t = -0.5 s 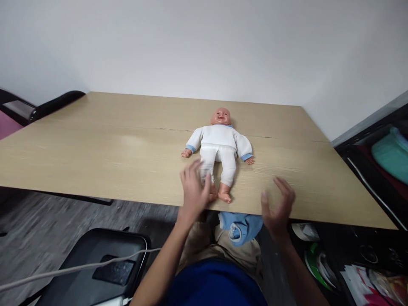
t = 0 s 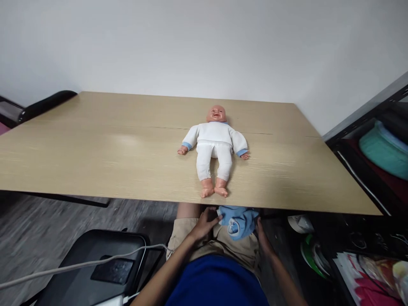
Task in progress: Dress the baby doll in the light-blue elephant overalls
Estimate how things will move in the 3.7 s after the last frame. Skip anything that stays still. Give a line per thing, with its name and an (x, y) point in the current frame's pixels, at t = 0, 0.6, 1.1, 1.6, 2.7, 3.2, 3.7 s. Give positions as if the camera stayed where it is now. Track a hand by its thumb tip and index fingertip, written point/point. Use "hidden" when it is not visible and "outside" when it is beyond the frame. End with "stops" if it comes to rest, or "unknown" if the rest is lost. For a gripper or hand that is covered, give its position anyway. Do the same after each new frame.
light-blue elephant overalls: (238, 222) (231, 233) (232, 174) (232, 125) (218, 122) (216, 124) (223, 126)
left hand: (223, 216)/(217, 210) (209, 252)/(210, 236) (221, 171)/(223, 157) (221, 110)/(216, 108) (218, 123)/(216, 118) (217, 114)/(216, 110) (214, 117)/(213, 117)

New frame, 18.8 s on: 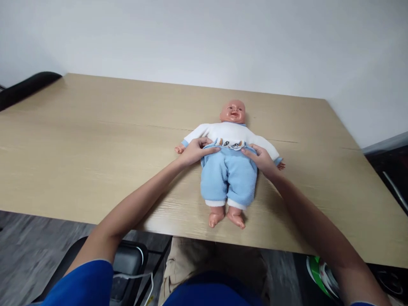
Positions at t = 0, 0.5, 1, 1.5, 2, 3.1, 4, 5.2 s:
left hand: (223, 149)/(212, 149) (211, 147)/(206, 151) (209, 148)/(210, 149) (213, 147)/(207, 149) (210, 152)/(206, 152) (209, 142)/(205, 147) (208, 139)/(208, 148) unknown
right hand: (240, 148)/(242, 151) (249, 146)/(245, 146) (254, 147)/(248, 149) (251, 151)/(253, 154) (252, 157)/(255, 160) unknown

